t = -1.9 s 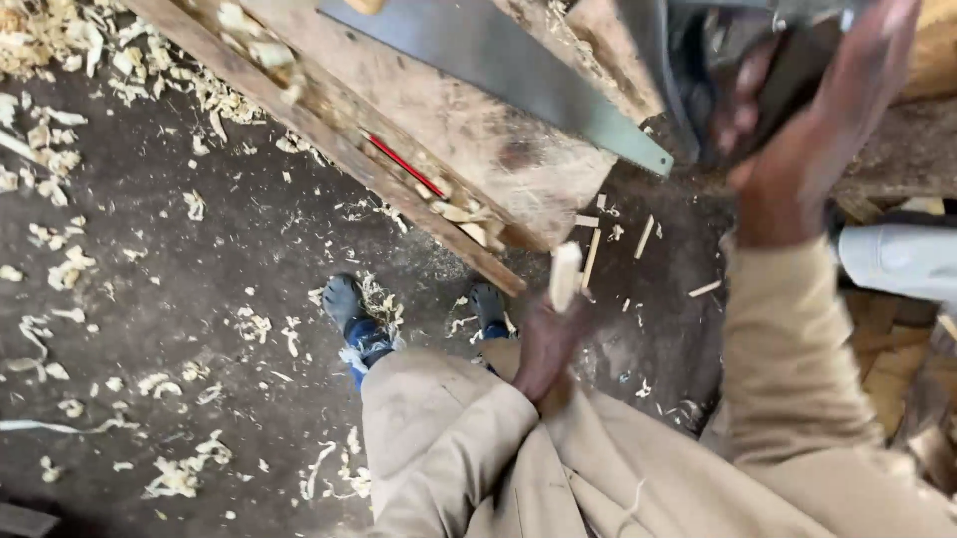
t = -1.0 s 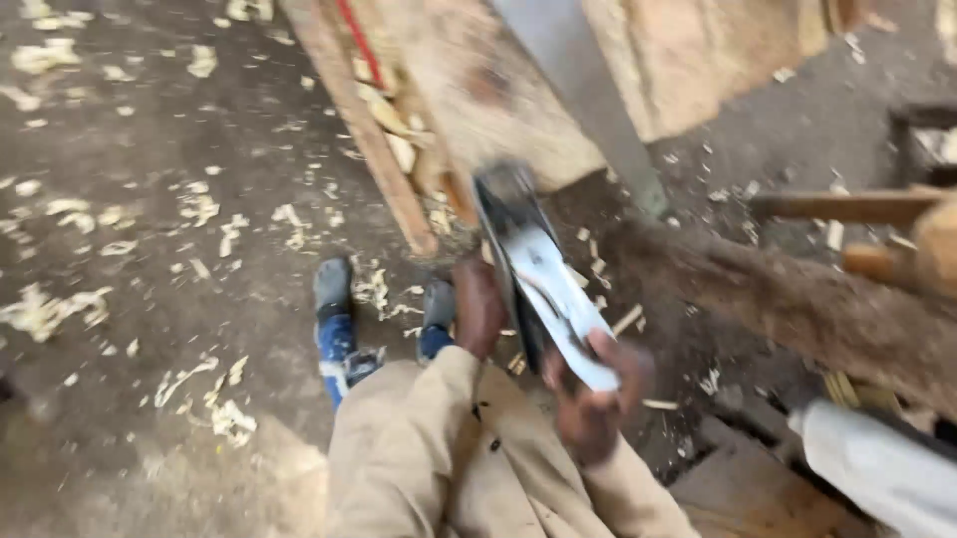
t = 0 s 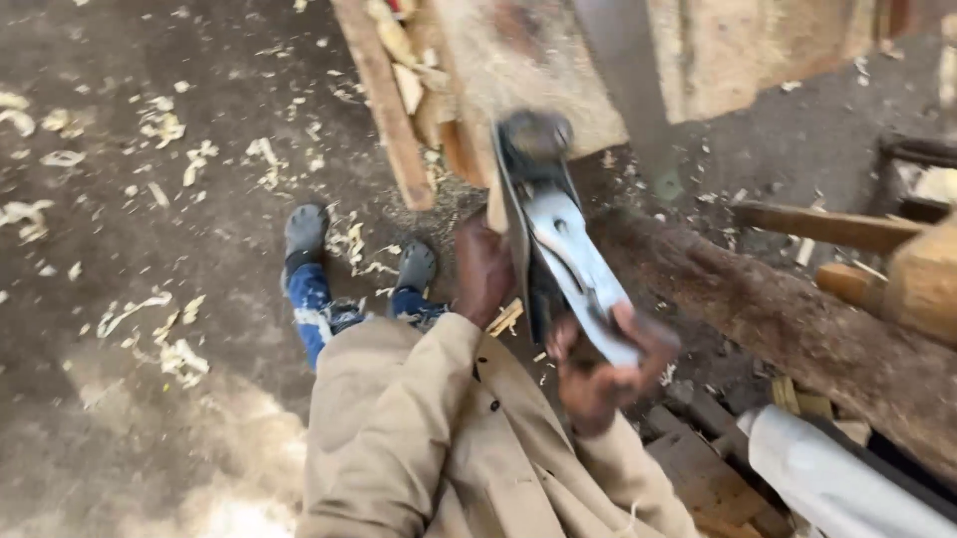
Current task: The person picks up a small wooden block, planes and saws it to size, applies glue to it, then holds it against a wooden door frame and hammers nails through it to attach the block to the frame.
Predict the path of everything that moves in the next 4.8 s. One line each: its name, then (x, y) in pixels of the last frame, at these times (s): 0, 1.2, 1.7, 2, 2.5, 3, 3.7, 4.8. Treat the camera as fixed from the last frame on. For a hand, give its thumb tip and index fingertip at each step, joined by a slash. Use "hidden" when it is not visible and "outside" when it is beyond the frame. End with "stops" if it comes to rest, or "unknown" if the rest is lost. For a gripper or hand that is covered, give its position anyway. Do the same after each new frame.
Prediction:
small pale wooden block: (496, 206) (513, 196) (495, 221) (481, 242) outside outside hidden outside
metal hand plane: (556, 239) (595, 166) (515, 168) (608, 82) outside outside hidden hidden
red pencil: (393, 4) (393, 4) (393, 4) (393, 4) (393, 4) outside hidden hidden
left hand: (522, 233)/(520, 240) (527, 216)/(520, 242) (509, 225)/(509, 245) (508, 260)/(479, 268) outside/(59, 383) outside unknown
right hand: (636, 378)/(635, 304) (663, 305)/(626, 234) (585, 300)/(581, 227) (767, 188)/(718, 110) outside outside unknown

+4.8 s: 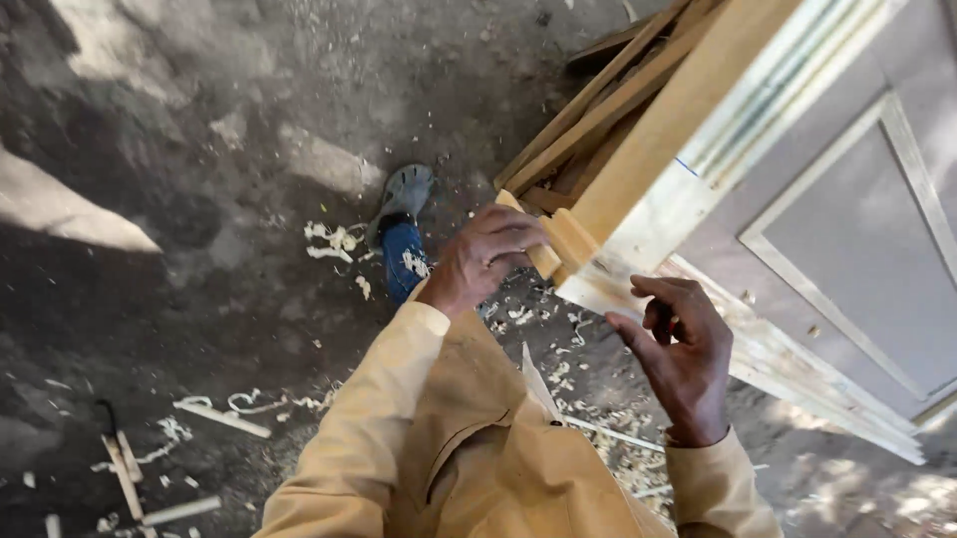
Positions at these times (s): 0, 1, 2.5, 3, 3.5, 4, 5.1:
small pale wooden block: (528, 236) (517, 226) (520, 222) (551, 210) (633, 278) (582, 282) (572, 281)
red pencil: hidden hidden hidden hidden (617, 404) (517, 345) (511, 247)
left hand: (533, 259)/(547, 239) (525, 260)/(545, 234) (510, 244)/(524, 229) (587, 271)/(582, 245) (605, 303)/(614, 284) (605, 314)/(580, 280) (597, 307)/(569, 270)
right hand: (608, 316)/(637, 283) (534, 268)/(553, 252) (542, 268)/(563, 250) (649, 302)/(662, 276) (667, 428)/(653, 400) (547, 380)/(548, 378) (551, 291)/(549, 279)

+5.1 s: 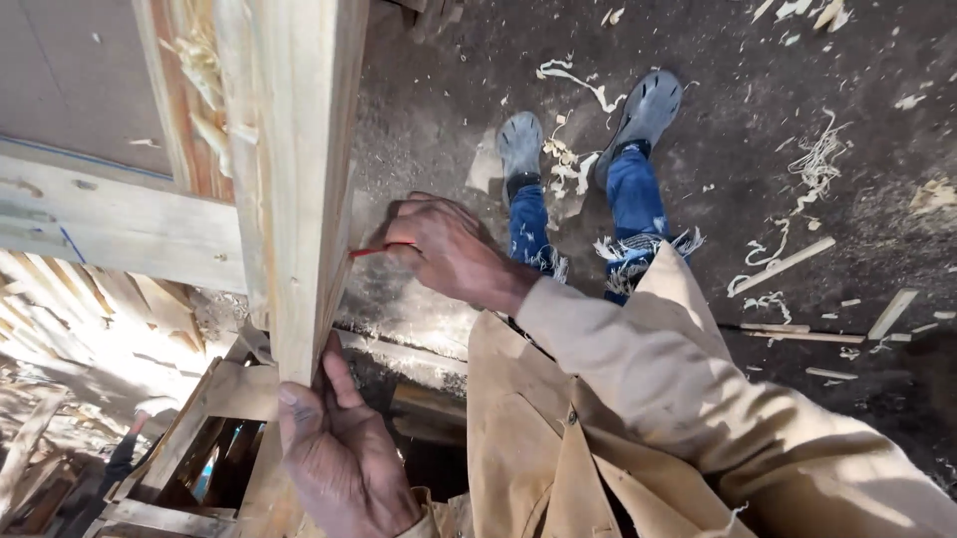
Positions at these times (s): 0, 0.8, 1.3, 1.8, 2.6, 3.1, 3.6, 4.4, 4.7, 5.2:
small pale wooden block: (335, 284) (509, 309) outside hidden hidden hidden outside outside outside outside
red pencil: (380, 250) (593, 182) outside outside outside outside stops
left hand: (283, 385)/(288, 354) (431, 418)/(462, 431) outside unknown
right hand: (396, 245)/(379, 250) (574, 255)/(587, 275) outside outside unknown

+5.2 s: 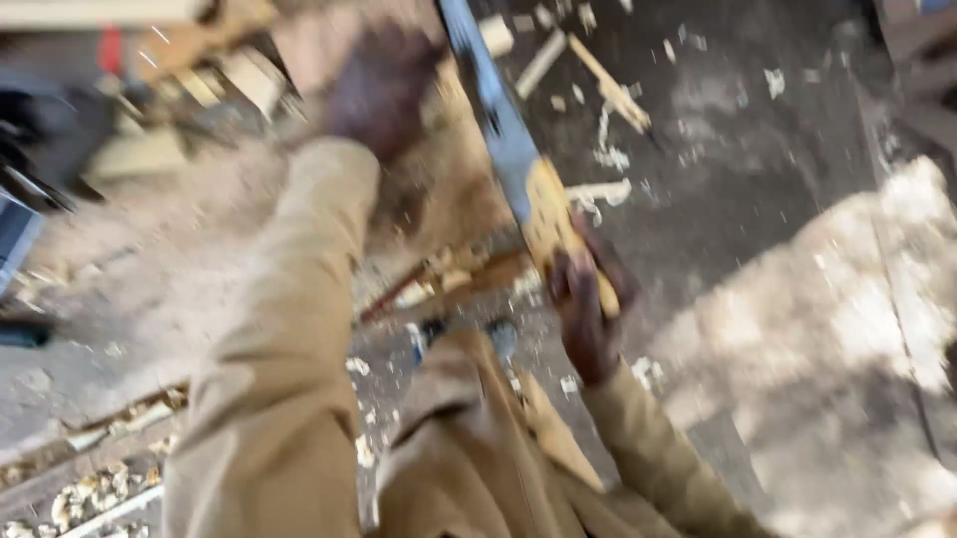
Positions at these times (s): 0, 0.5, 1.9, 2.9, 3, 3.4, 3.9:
small pale wooden block: (452, 51) (446, 28) (454, 39) (453, 37) (428, 27) (451, 42) (435, 34)
hand saw with light wooden handle: (516, 157) (518, 137) (538, 183) (529, 114) (464, 8) (526, 119) (527, 139)
left hand: (415, 81)/(447, 48) (392, 83)/(439, 48) outside outside outside outside outside
right hand: (589, 272)/(582, 230) (598, 260)/(582, 222) (601, 300)/(593, 262) (584, 217)/(570, 206) (538, 131)/(523, 97) (576, 229)/(560, 194) (580, 274)/(579, 234)

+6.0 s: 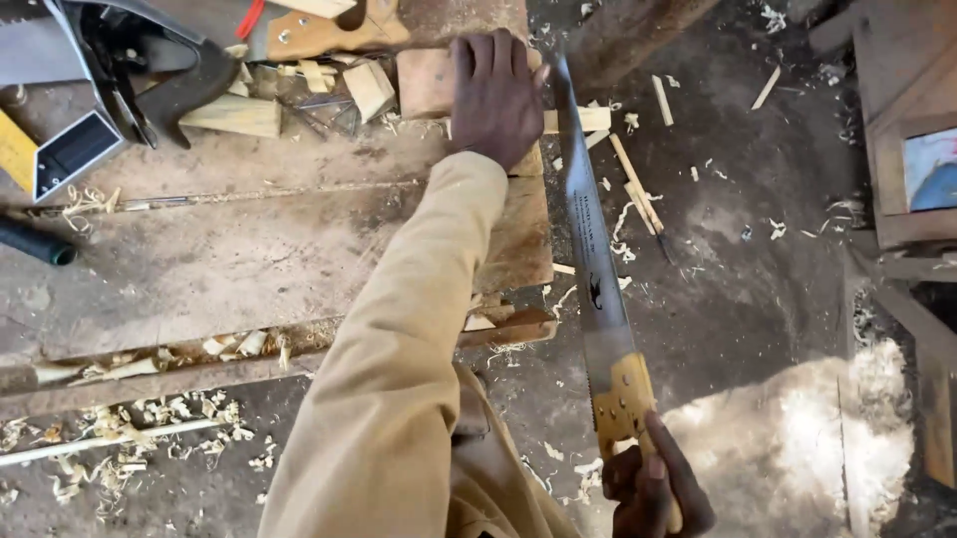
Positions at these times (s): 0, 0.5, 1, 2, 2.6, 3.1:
hand saw with light wooden handle: (598, 284) (607, 293) (601, 261) (599, 166) (602, 184) (598, 160)
right hand: (655, 436)/(641, 400) (652, 446)/(648, 410) (647, 427)/(642, 390) (635, 252)/(626, 209) (638, 287)/(631, 250) (635, 242)/(612, 223)

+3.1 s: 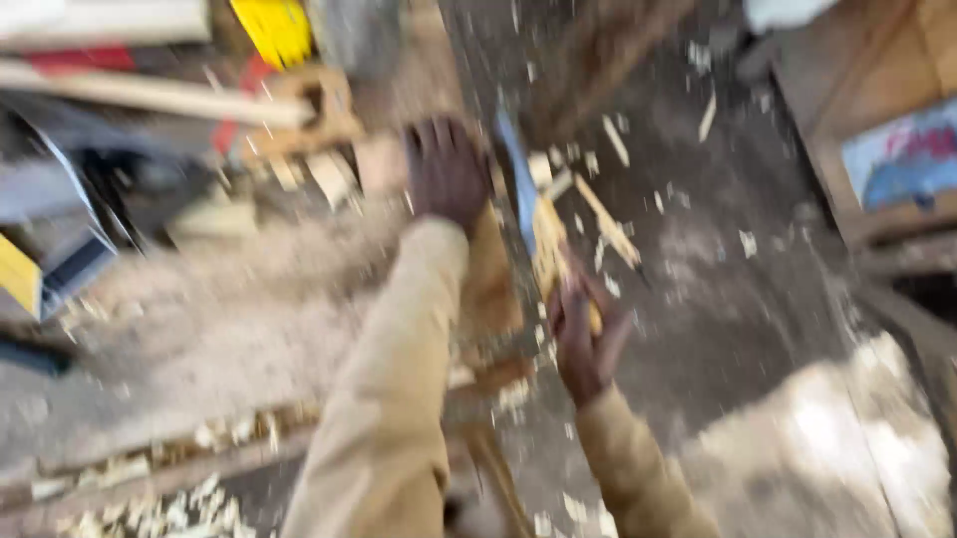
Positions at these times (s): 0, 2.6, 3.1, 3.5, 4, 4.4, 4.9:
small pale wooden block: (498, 176) (499, 177) (496, 189) (491, 206) (484, 232) (261, 302) (211, 327)
hand saw with light wooden handle: (529, 209) (560, 333) (563, 433) (684, 417) (650, 453) (429, 233) (307, 133)
left hand: (484, 152)/(450, 123) (493, 141)/(457, 130) (495, 137)/(456, 113) (527, 162)/(502, 140) (489, 234)/(493, 224) (293, 302)/(275, 302) (217, 343)/(194, 316)
right hand: (571, 277)/(550, 263) (634, 477)/(612, 445) (615, 509)/(598, 478) (676, 497)/(665, 463) outside/(633, 502) (489, 344)/(494, 326) (369, 272)/(375, 232)

